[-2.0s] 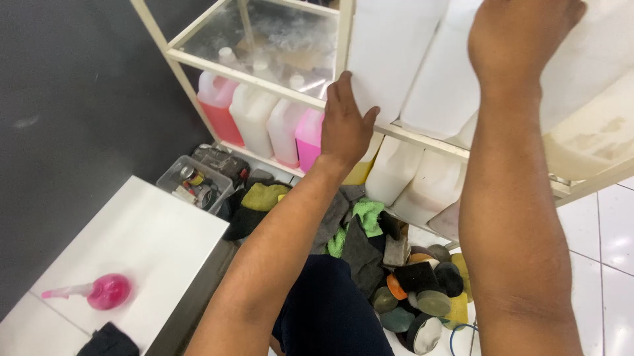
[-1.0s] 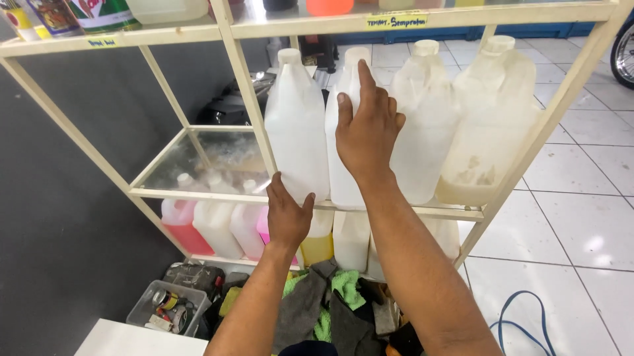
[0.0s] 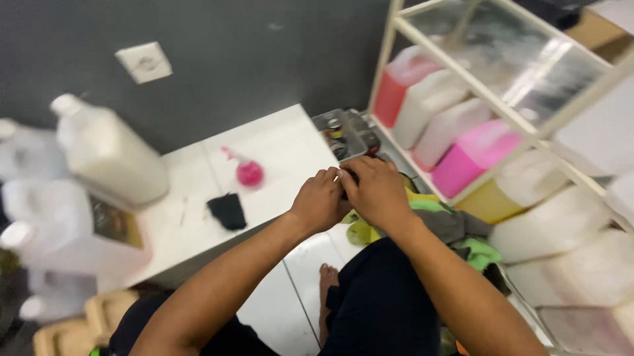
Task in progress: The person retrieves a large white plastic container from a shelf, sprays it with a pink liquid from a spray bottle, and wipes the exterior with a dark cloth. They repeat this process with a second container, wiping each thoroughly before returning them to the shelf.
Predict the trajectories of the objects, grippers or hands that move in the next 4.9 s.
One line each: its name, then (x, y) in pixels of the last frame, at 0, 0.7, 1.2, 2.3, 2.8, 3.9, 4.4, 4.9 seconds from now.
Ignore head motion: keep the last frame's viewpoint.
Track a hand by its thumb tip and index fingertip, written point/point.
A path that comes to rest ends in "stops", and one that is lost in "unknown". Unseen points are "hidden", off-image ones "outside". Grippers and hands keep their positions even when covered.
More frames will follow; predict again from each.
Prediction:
white plastic jug with black and gold label: (77, 229) (77, 229) (83, 215) (163, 185) (174, 175) (174, 178) (174, 185) (171, 184)
pink spray bottle: (248, 171) (248, 171) (248, 171) (248, 171) (248, 171) (256, 179) (249, 218) (244, 217)
left hand: (349, 205)/(343, 186) (174, 218)/(173, 204) (87, 225)/(22, 223) (152, 197)/(128, 178) (162, 186)/(129, 159) (168, 176)/(113, 160) (141, 182)/(114, 183) (140, 180)/(121, 182)
right hand: (341, 174)/(342, 169) (172, 210)/(174, 209) (87, 208)/(83, 209) (156, 181)/(165, 179) (171, 176)/(178, 167) (250, 169)/(257, 157) (220, 194)/(216, 190) (208, 194)/(214, 200)

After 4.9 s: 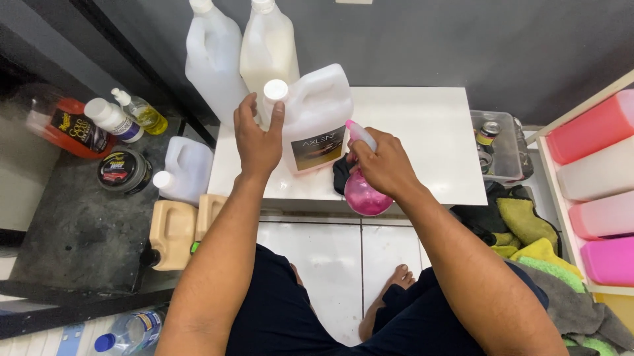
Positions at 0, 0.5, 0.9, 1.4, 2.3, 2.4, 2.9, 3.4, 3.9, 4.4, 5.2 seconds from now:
pink spray bottle: (368, 186) (366, 186) (356, 187) (326, 180) (341, 184) (338, 183) (354, 192) (375, 175) (389, 168) (394, 160) (395, 155)
dark wiping cloth: (341, 175) (341, 175) (341, 175) (341, 175) (341, 175) (341, 175) (341, 175) (353, 172) (352, 174) (362, 170) (350, 161)
left hand: (278, 103)/(255, 97) (280, 103)/(256, 97) (258, 99)/(254, 98) (245, 102)/(247, 100) (269, 104)/(260, 101) (270, 104)/(261, 101) (276, 107)/(262, 102) (353, 176)/(348, 168) (340, 191)/(347, 186) (354, 167)/(351, 168) (345, 148)/(341, 127)
right hand: (348, 148)/(346, 156) (350, 151)/(345, 152) (342, 150)/(338, 153) (312, 142)/(310, 145) (326, 143)/(323, 144) (321, 144)/(318, 145) (338, 159)/(340, 159) (370, 153)/(379, 147) (382, 159)/(393, 152) (391, 151)/(403, 132) (356, 142)/(358, 134)

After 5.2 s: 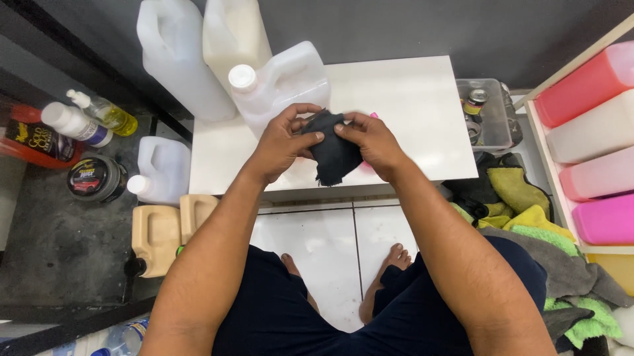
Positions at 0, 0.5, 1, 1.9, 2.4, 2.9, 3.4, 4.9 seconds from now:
white plastic jug with black and gold label: (280, 91) (280, 91) (287, 108) (284, 109) (286, 107) (295, 109) (292, 108) (291, 93)
dark wiping cloth: (333, 148) (341, 136) (330, 80) (301, 83) (301, 89) (329, 83) (305, 116) (322, 98)
left hand: (325, 135)/(320, 112) (298, 103)/(284, 91) (277, 98)/(255, 80) (282, 98)/(267, 83) (280, 97)/(267, 83) (281, 99)/(267, 83) (281, 100)/(265, 84) (284, 94)/(264, 93)
right hand: (337, 127)/(339, 118) (338, 126)/(341, 122) (325, 95)/(329, 73) (293, 97)/(292, 92) (297, 103)/(295, 93) (330, 107)/(322, 87) (309, 132)/(304, 116) (331, 89)/(328, 82)

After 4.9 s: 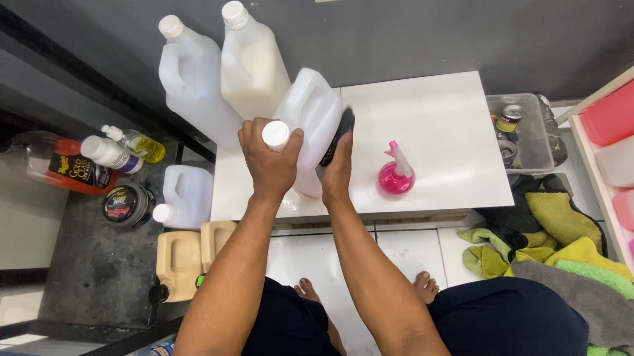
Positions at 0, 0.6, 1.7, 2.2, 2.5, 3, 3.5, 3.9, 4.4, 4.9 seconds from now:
white plastic jug with black and gold label: (307, 129) (307, 125) (309, 135) (311, 143) (309, 148) (306, 146) (306, 147) (309, 143) (309, 134) (308, 126)
dark wiping cloth: (339, 134) (321, 167) (331, 113) (309, 75) (286, 107) (274, 108) (267, 116) (267, 119) (265, 129) (316, 130)
left hand: (299, 131)/(279, 131) (299, 129)/(278, 129) (301, 131)/(281, 126) (300, 135)/(285, 126) (298, 137)/(280, 131) (304, 139)/(281, 131) (301, 137)/(284, 131) (300, 140)/(282, 133) (299, 143)/(284, 133) (320, 166)/(290, 122)
right hand: (347, 126)/(346, 114) (331, 157)/(327, 156) (342, 133)/(332, 111) (328, 90)/(299, 77) (307, 116)/(288, 108) (292, 113)/(275, 109) (284, 132)/(269, 128) (284, 133)/(268, 132) (282, 142)/(264, 140) (322, 151)/(310, 136)

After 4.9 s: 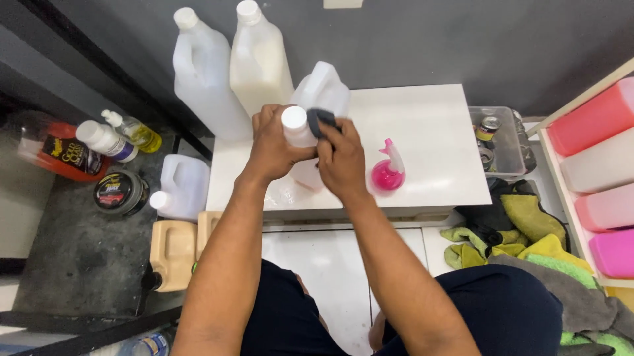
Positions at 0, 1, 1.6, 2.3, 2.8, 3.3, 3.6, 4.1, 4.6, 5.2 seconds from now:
white plastic jug with black and gold label: (315, 119) (318, 129) (315, 129) (314, 130) (309, 125) (304, 141) (293, 154) (295, 156) (299, 160) (306, 157)
dark wiping cloth: (322, 123) (318, 170) (338, 151) (338, 146) (334, 142) (341, 136) (332, 139) (329, 135) (334, 126) (345, 124)
left hand: (324, 156)/(297, 115) (322, 129)/(316, 114) (328, 127)/(318, 120) (333, 130)/(313, 100) (303, 96)/(291, 79) (303, 102)/(284, 105) (304, 116)/(272, 125) (305, 114)/(276, 135) (310, 112)/(283, 141) (309, 114)/(285, 139)
right hand: (327, 142)/(316, 128) (316, 172)/(319, 151) (340, 148)/(342, 133) (337, 160)/(344, 135) (332, 157)/(339, 133) (338, 147)/(342, 126) (322, 147)/(332, 128) (319, 140)/(321, 136) (340, 124)/(341, 105) (345, 121)/(343, 110)

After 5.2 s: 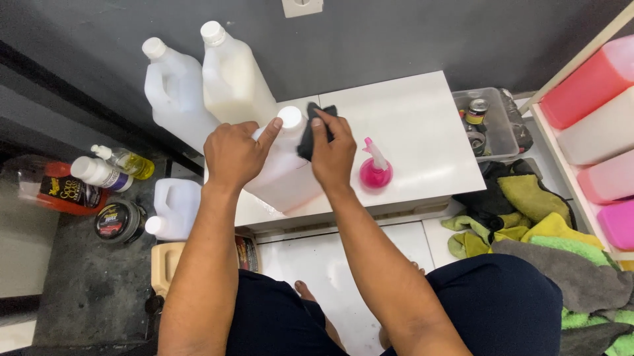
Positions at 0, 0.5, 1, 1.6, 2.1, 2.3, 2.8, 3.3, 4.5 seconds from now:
white plastic jug with black and gold label: (281, 165) (279, 161) (287, 152) (292, 149) stops
dark wiping cloth: (315, 128) (297, 148) (284, 148) (282, 159) (284, 149) (287, 161) (290, 169) (293, 165) (291, 170)
left hand: (277, 122)/(259, 150) (276, 122)/(261, 148) (269, 121)/(265, 135) (275, 121)/(272, 128) (276, 122)/(274, 125) (275, 121)/(272, 124) (276, 132)/(276, 119) (277, 129)/(276, 120) (277, 122)/(279, 124)
right hand: (314, 124)/(312, 114) (281, 163)/(287, 155) (271, 169)/(271, 165) (275, 186)/(270, 173) (267, 180)/(266, 159) (294, 194)/(278, 168) (302, 188)/(284, 176) (304, 174)/(289, 175) (294, 175)/(281, 163)

